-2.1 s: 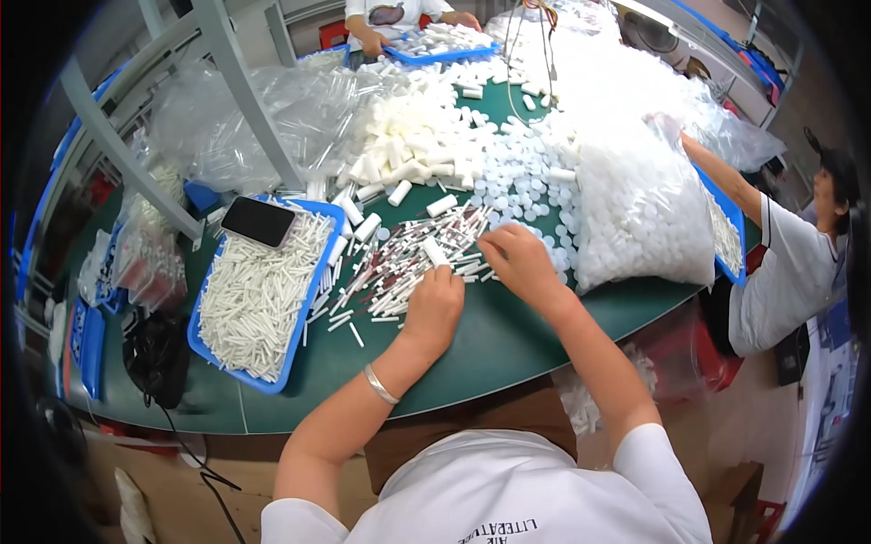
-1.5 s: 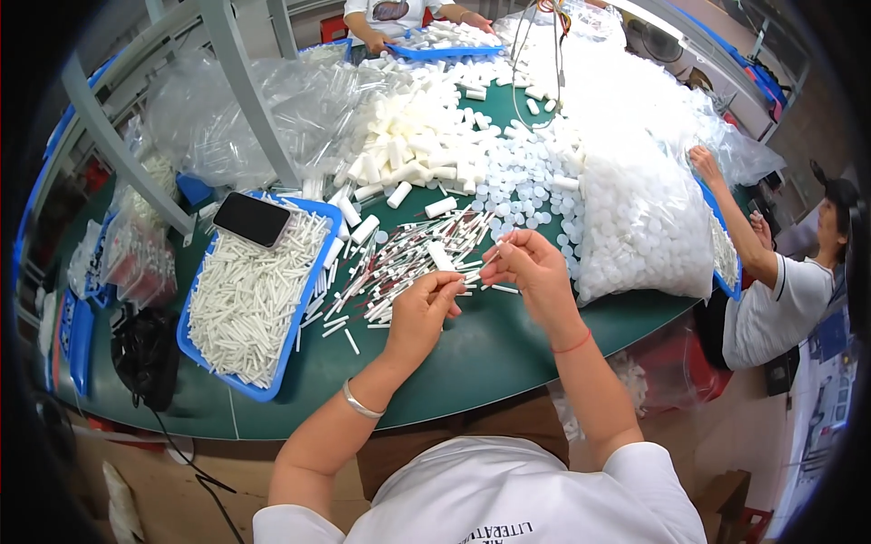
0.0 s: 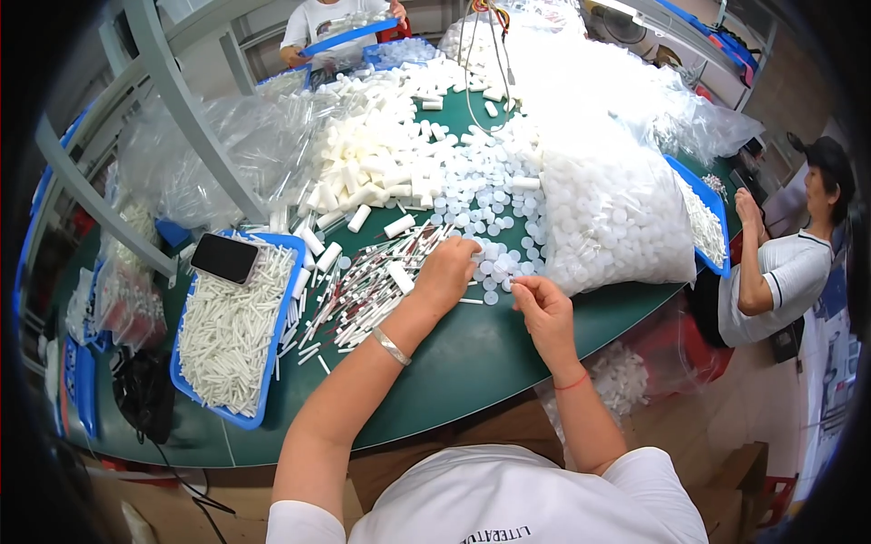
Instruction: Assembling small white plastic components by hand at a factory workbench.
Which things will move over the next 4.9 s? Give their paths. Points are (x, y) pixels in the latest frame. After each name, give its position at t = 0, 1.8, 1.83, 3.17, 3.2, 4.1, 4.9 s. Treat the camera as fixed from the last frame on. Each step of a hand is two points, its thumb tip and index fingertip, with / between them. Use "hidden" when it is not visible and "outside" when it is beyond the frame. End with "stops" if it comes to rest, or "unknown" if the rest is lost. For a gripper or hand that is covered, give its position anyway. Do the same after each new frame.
white plastic barrel: (399, 226) (399, 226) (399, 226) (434, 299) (431, 299) (411, 324) (440, 258)
translucent round cap: (478, 254) (470, 311) (469, 311) (447, 287) (446, 289) hidden hidden
thin white stick: (516, 283) (490, 314) (489, 313) (446, 279) (445, 282) hidden hidden
left hand: (473, 264)/(477, 252) (462, 310)/(470, 307) (462, 309)/(469, 306) (434, 300)/(438, 281) (441, 307)/(444, 287) (416, 310)/(412, 288) (381, 257)/(383, 233)
right hand: (514, 287)/(510, 281) (487, 313)/(487, 307) (485, 314)/(486, 307) (446, 292)/(447, 280) (446, 295)/(448, 283) (426, 329)/(407, 300) (442, 269)/(443, 253)

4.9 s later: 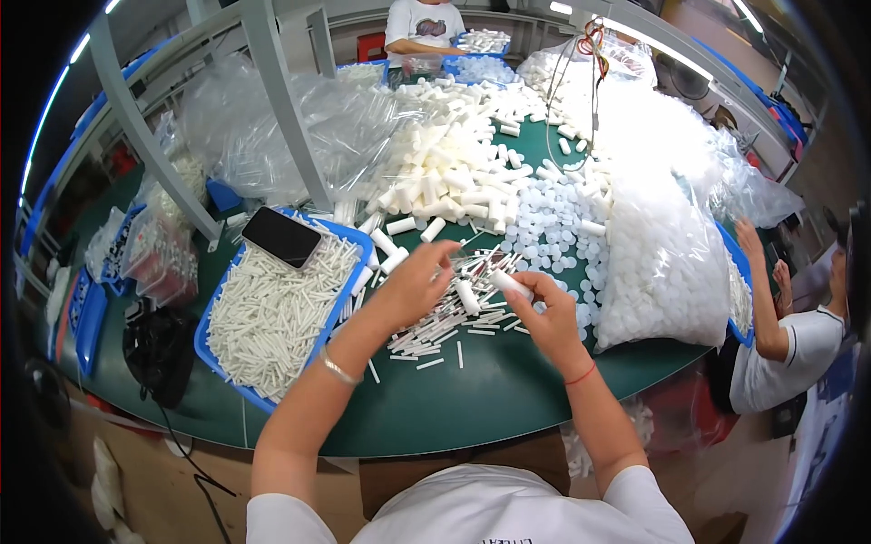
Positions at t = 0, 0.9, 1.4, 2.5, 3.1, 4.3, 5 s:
white plastic barrel: (512, 286) (502, 368) (498, 394) (551, 434) hidden hidden hidden
thin white stick: hidden hidden hidden hidden (455, 352) (478, 334) (482, 335)
left hand: (449, 273)/(454, 249) (501, 348)/(499, 375) (493, 361)/(499, 387) (544, 396)/(554, 426) (463, 355)/(452, 343) (480, 341)/(484, 332) (482, 345)/(481, 339)
right hand: (509, 296)/(512, 281) (504, 379)/(501, 334) (501, 378)/(473, 358) (541, 453)/(562, 408) (577, 490)/(601, 473) (510, 307)/(506, 302) (495, 337)/(492, 329)

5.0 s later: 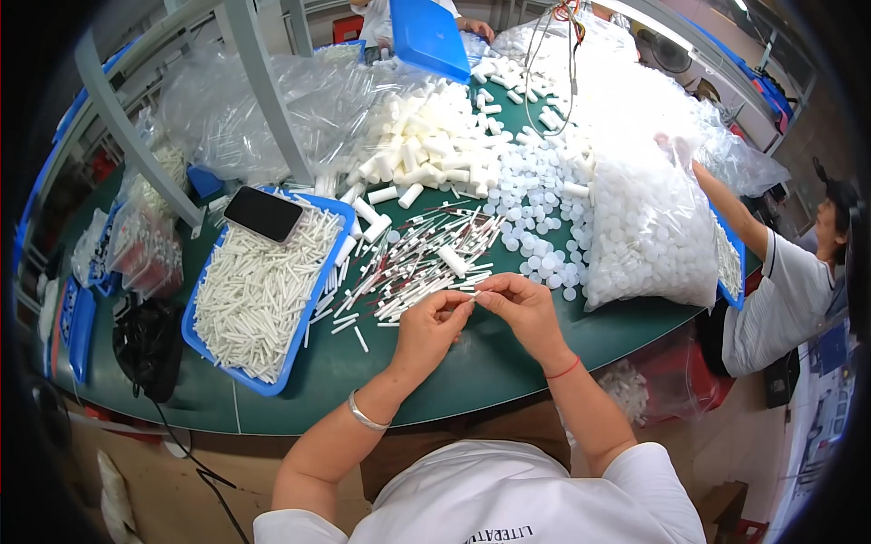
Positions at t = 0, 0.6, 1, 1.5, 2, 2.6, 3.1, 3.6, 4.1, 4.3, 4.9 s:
white plastic barrel: (452, 260) (452, 260) (452, 260) (452, 260) (452, 260) (452, 260) (462, 256) (479, 300) (469, 307) (463, 295) (476, 257)
translucent round cap: hidden hidden (519, 260) (513, 282) (523, 299) (522, 286) (535, 271) (492, 290) hidden hidden hidden
thin white stick: (470, 296) (539, 303) (556, 282) (545, 288) (544, 304) (530, 282) (542, 263) (492, 281) hidden hidden hidden
left hand: (470, 307)/(469, 301) (506, 256)/(512, 236) (518, 261)/(519, 251) (507, 277)/(518, 273) (514, 296)/(520, 289) (515, 300)/(519, 279) (462, 268)/(462, 252) (476, 296)/(481, 286) (469, 299)/(477, 294) (462, 297)/(456, 276) (386, 160)/(386, 149)
right hand: (483, 297)/(480, 290) (547, 284)/(549, 288) (555, 287)/(552, 280) (548, 294)/(549, 287) (541, 306)/(545, 300) (532, 291)/(530, 293) (543, 267)/(543, 268) (496, 290)/(493, 277) (495, 297)/(489, 285) (489, 298)/(467, 271) (476, 264)/(475, 247)

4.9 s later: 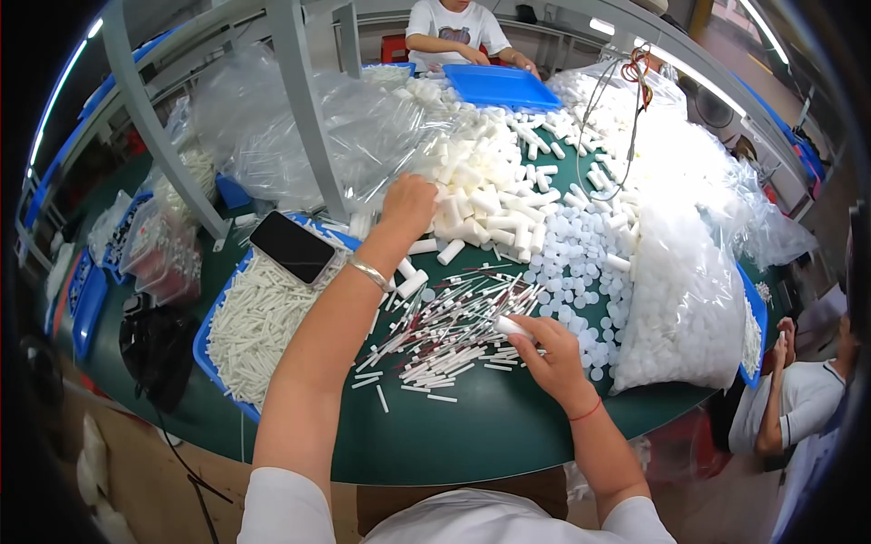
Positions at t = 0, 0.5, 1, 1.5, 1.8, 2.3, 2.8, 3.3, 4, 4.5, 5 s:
white plastic barrel: (514, 330) (530, 310) (498, 388) (519, 396) (514, 413) (501, 422) (523, 449) hidden hidden hidden hidden
thin red-and-white rod: hidden hidden hidden hidden hidden hidden hidden hidden hidden (527, 317) (528, 363)
clear plastic tube: hidden (497, 293) (487, 386) hidden hidden hidden hidden hidden hidden hidden hidden
left hand: (432, 204)/(433, 193) (494, 296)/(490, 286) (513, 387)/(505, 379) (512, 382)/(515, 392) (508, 393)/(508, 419) (501, 392)/(503, 422) (524, 405)/(536, 438) (504, 376)/(509, 364) (498, 373)/(507, 359) (500, 359)/(505, 353) (504, 362)/(508, 356)
right hand: (513, 337)/(515, 319) (536, 319)/(532, 298) (511, 399)/(508, 377) (513, 410)/(514, 385) (509, 421)/(484, 383) (515, 406)/(486, 383) (517, 468)/(539, 422) (584, 507)/(586, 497) (504, 314)/(507, 312) (528, 318)/(533, 314) (538, 365)/(539, 359)

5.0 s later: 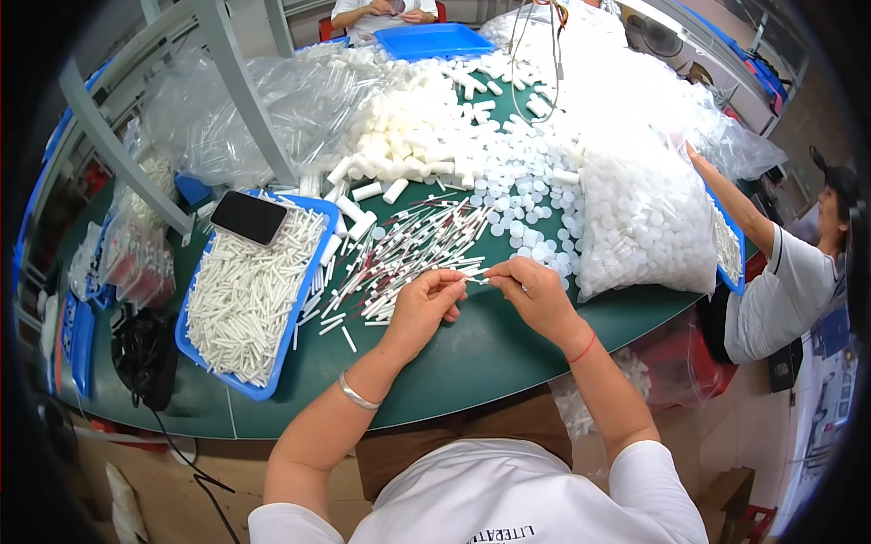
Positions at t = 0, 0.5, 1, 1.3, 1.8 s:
thin white stick: (467, 279) (479, 293) (482, 304) (492, 303) (565, 268)
thin red-and-white rod: (485, 282) (491, 290) (489, 303) (497, 303) (544, 268)
left hand: (461, 286)/(465, 280) (469, 301)/(470, 291) (474, 311)/(474, 302) (486, 302)/(481, 295) (491, 241)/(492, 232)
right hand: (494, 282)/(495, 276) (488, 303)/(483, 275) (494, 306)/(480, 277) (503, 308)/(498, 294) (545, 272)/(545, 266)

